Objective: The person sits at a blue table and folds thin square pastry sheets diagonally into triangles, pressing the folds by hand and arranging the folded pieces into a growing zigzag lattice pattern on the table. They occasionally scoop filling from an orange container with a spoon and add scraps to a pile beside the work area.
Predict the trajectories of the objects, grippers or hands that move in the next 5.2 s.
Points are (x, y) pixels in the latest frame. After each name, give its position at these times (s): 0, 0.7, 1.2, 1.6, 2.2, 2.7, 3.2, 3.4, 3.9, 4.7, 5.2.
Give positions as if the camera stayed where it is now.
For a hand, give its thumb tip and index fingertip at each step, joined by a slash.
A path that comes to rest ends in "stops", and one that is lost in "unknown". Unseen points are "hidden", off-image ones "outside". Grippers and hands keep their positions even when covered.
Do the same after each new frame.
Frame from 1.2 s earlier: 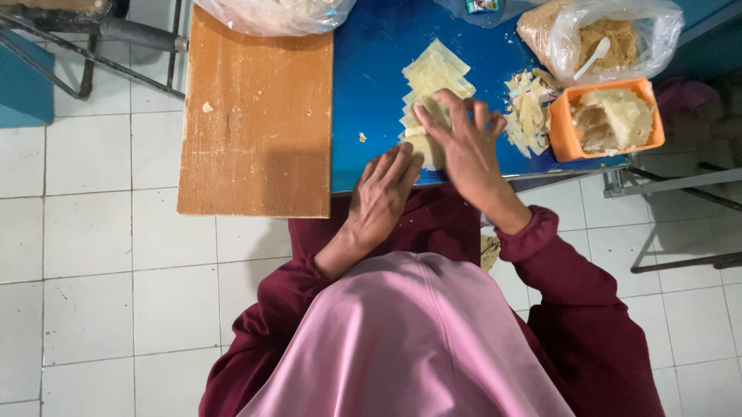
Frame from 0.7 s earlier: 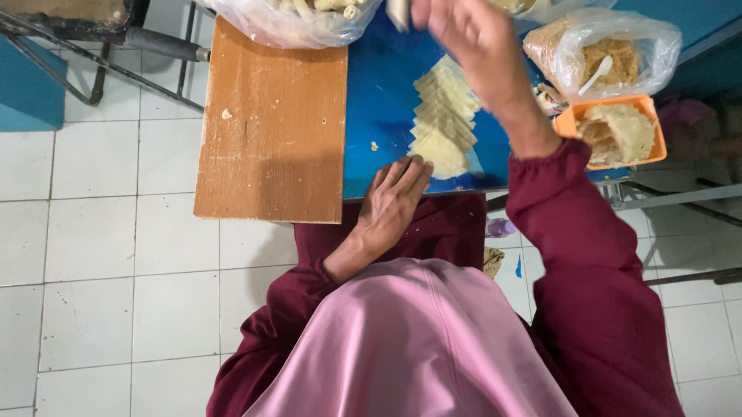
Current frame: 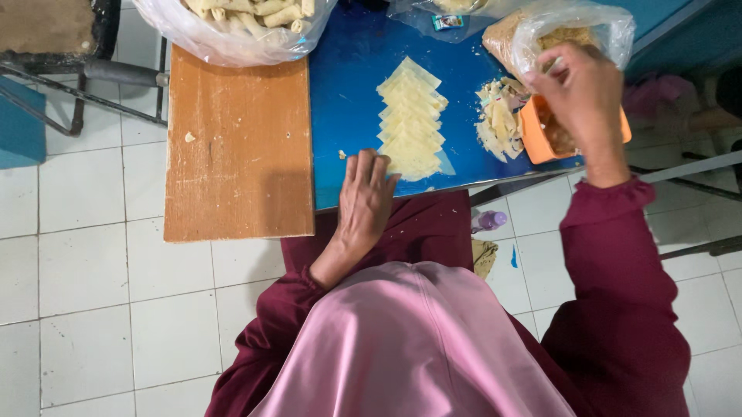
white plastic spoon: (556, 67) (572, 62) (590, 65) (593, 63) (581, 62) (431, 149) (424, 160) (451, 144) (497, 117) (578, 69) (578, 69)
left hand: (397, 178)/(388, 161) (390, 172)/(378, 164) (389, 173)/(377, 165) (386, 172)/(373, 164) (388, 168)/(382, 166) (388, 170)/(379, 155) (395, 164)/(387, 149) (397, 170)/(390, 156) (390, 163)/(389, 148) stops
right hand: (531, 74)/(542, 67) (571, 78)/(578, 65) (614, 69)/(605, 59) (614, 65)/(608, 56) (601, 65)/(596, 56) (448, 149)/(441, 142) (451, 163)/(447, 163) (476, 151)/(473, 152) (531, 81)/(524, 88) (436, 158)/(443, 156) (440, 167)/(440, 156)

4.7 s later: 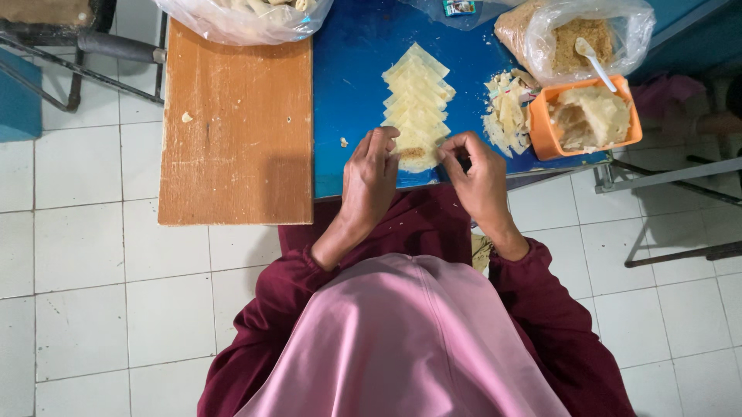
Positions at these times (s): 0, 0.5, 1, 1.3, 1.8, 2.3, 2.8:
left hand: (392, 155)/(393, 133) (392, 158)/(392, 135) (395, 156)/(394, 140) (410, 162)/(403, 136) (403, 149)/(404, 151) (406, 156)/(406, 149) (405, 143)/(400, 142)
right hand: (441, 149)/(448, 147) (444, 158)/(445, 147) (440, 157)/(439, 150) (429, 168)/(424, 153) (421, 143)/(424, 139) (417, 154)/(420, 146) (414, 151)/(420, 139)

